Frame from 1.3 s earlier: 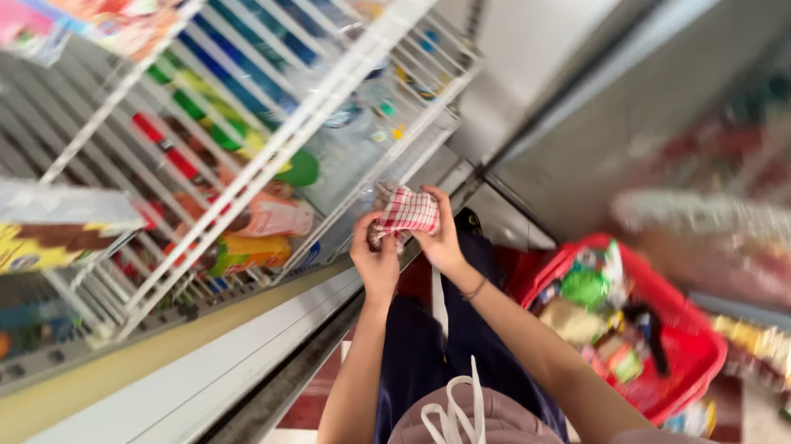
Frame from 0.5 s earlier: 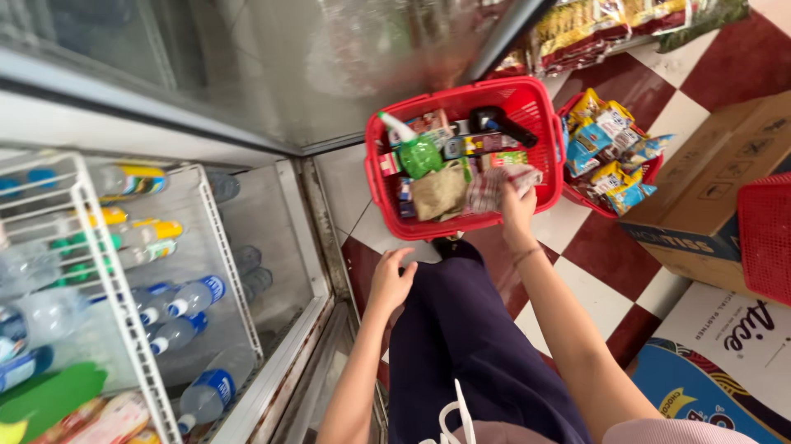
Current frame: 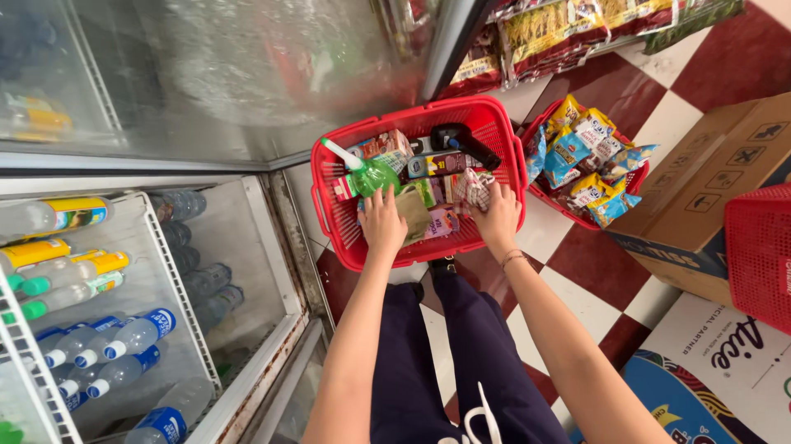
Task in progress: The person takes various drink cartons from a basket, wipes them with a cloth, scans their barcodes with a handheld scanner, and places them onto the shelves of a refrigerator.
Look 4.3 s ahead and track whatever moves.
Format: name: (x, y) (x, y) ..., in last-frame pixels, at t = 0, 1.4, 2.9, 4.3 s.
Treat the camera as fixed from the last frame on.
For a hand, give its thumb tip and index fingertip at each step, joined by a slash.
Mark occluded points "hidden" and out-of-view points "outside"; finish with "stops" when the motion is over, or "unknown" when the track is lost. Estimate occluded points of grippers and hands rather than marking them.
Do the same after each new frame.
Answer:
olive green cloth: (409, 213) (379, 238) (375, 241) (426, 354)
blue chocolate milk carton: hidden hidden (412, 267) (434, 250)
left hand: (398, 217)/(390, 189) (372, 241)/(363, 221) (384, 267)/(347, 234) (404, 440)/(419, 439)
right hand: (471, 207)/(490, 187) (399, 224)/(388, 220) (426, 302)/(410, 252) (475, 266)/(413, 236)

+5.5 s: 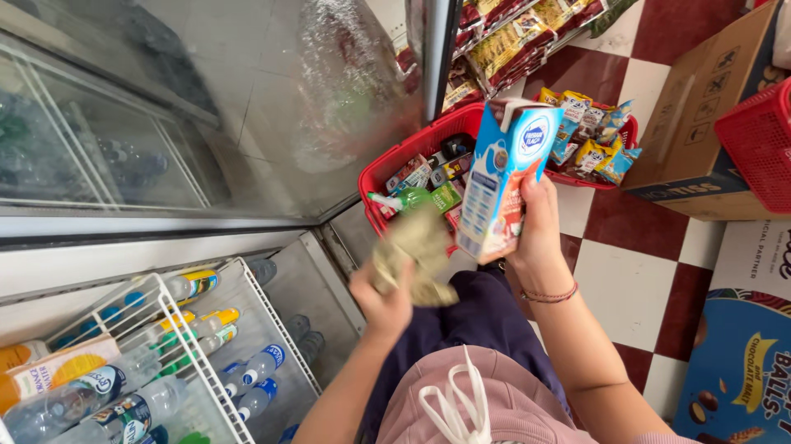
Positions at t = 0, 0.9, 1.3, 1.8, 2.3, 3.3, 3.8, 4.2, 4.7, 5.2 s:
red and white checkered cloth: (492, 162) (492, 162) (492, 162) (492, 162) (492, 162) (492, 162) (492, 162) (492, 162) (497, 165) (564, 180)
olive green cloth: (414, 257) (501, 171) (574, 206) (598, 130) (526, 239) (528, 197) (447, 180) (445, 196) stops
blue chocolate milk carton: (508, 180) (527, 201) (592, 145) (583, 149) (638, 107) (555, 163) (609, 153) (637, 162) (634, 180) (549, 170)
left hand: (408, 256)/(392, 233) (503, 184)/(482, 151) (570, 221)/(542, 188) (623, 184)/(567, 122) (540, 244)/(523, 220) (532, 209)/(526, 170) (458, 196)/(439, 174) (496, 167)/(467, 162) (489, 172)/(480, 162) (560, 222)/(562, 173)
right hand: (532, 176)/(504, 166) (528, 234)/(496, 185) (610, 177)/(540, 142) (580, 163)/(524, 150) (695, 102)/(617, 78) (533, 194)/(541, 132) (624, 167)/(600, 144) (658, 174)/(613, 147) (646, 190)/(610, 169) (577, 170)/(533, 176)

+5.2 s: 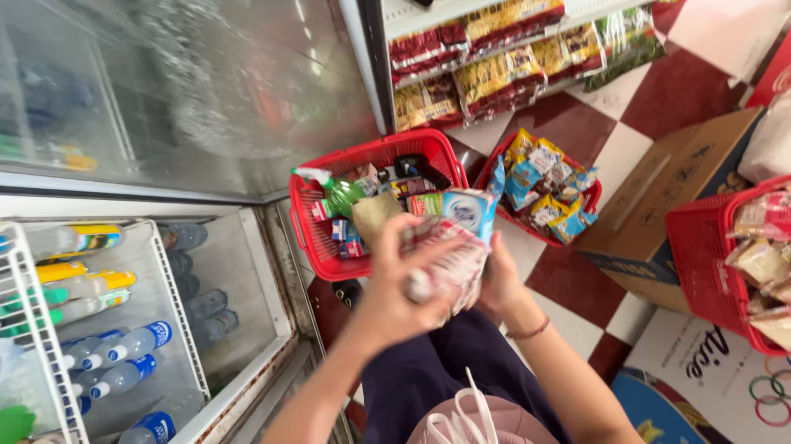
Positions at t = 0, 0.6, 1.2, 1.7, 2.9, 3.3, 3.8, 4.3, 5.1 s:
red and white checkered cloth: (445, 259) (302, 431) outside outside outside outside (414, 293) (410, 204) (433, 216)
blue chocolate milk carton: (468, 228) (416, 246) (384, 297) (421, 196) (484, 281) (550, 288) (503, 228) (481, 202) (498, 206)
left hand: (441, 299)/(451, 248) (427, 329)/(417, 283) (340, 301)/(327, 264) (357, 322)/(326, 291) (448, 320)/(447, 294) (489, 326)/(465, 289) (444, 281)/(432, 266) (438, 211)/(410, 200) (438, 191)/(431, 180)
right hand: (493, 236)/(454, 230) (430, 254)/(394, 248) (380, 293)/(375, 231) (422, 225)/(402, 199) (488, 288)/(453, 215) (540, 324)/(524, 236) (464, 240)/(523, 201) (467, 209)/(484, 182) (486, 209)/(500, 187)

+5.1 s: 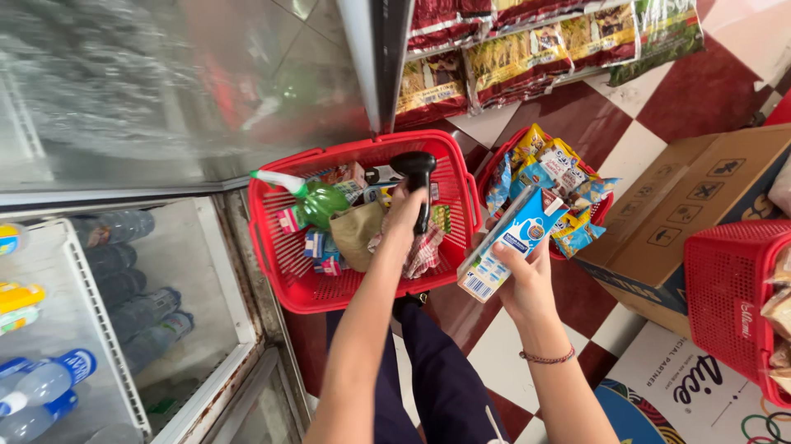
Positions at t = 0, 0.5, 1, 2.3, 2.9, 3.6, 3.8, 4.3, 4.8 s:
blue chocolate milk carton: (510, 243) (421, 260) (236, 339) outside outside outside outside outside outside
black handheld barcode scanner: (415, 179) (381, 414) outside outside outside outside outside outside (106, 437)
left hand: (427, 196)/(418, 178) outside outside outside outside outside outside outside (156, 435)/(137, 432)
right hand: (496, 247)/(514, 215) (404, 264)/(427, 209) (216, 355)/(227, 277) outside outside outside outside outside (157, 386)/(137, 361)

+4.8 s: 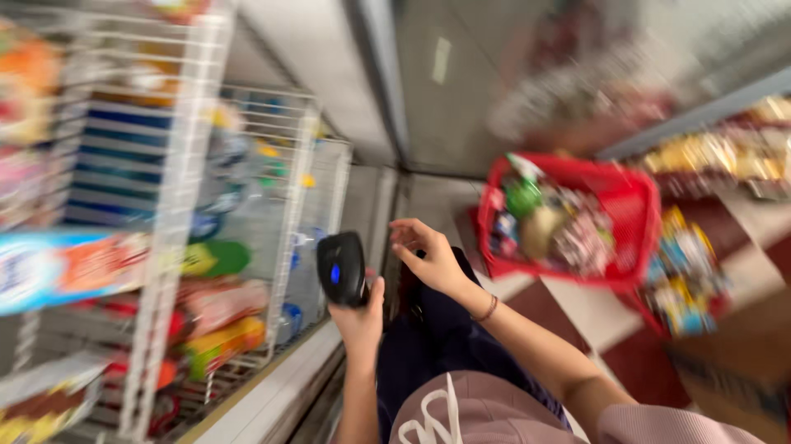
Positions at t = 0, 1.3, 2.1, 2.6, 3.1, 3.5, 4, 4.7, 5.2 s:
red and white checkered cloth: (583, 242) (566, 227) (557, 225) stops
black handheld barcode scanner: (342, 269) (546, 213) (564, 218) (573, 279) (497, 312) (397, 319) (212, 400) outside outside
green Nu matcha latte carton: hidden (611, 220) (649, 211) (608, 185) (494, 202) (395, 230) (185, 281) outside outside
left hand: (378, 281)/(367, 274) (558, 223)/(559, 216) (579, 234)/(578, 236) (590, 301)/(585, 288) (512, 342)/(501, 331) (422, 354)/(398, 321) (248, 435)/(209, 425) outside outside
right hand: (397, 248)/(394, 226) (577, 239)/(577, 216) (651, 211)/(666, 194) (620, 180)/(601, 157) (502, 195)/(489, 168) (413, 239)/(395, 208) (224, 311)/(184, 241) outside outside

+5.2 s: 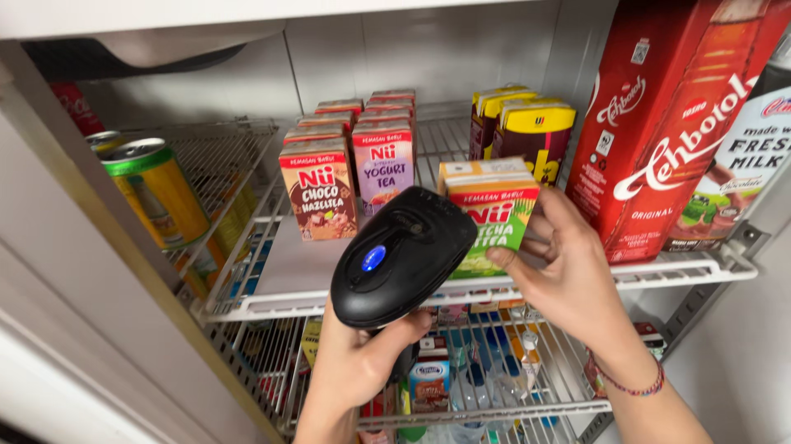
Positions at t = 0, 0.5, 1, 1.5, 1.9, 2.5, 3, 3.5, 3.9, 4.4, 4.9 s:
black handheld barcode scanner: (400, 259) (392, 258) (391, 273) (452, 356) outside outside outside outside outside stops
green Nu matcha latte carton: (489, 218) (479, 235) (468, 241) (489, 222) hidden hidden hidden hidden hidden hidden hidden
left hand: (425, 321)/(417, 285) (416, 321)/(414, 279) (420, 333)/(411, 290) (508, 382)/(511, 375) outside outside outside outside outside outside outside
right hand: (491, 249)/(505, 203) (481, 265)/(496, 207) (475, 276)/(477, 221) (559, 293)/(592, 247) outside outside outside outside outside outside unknown

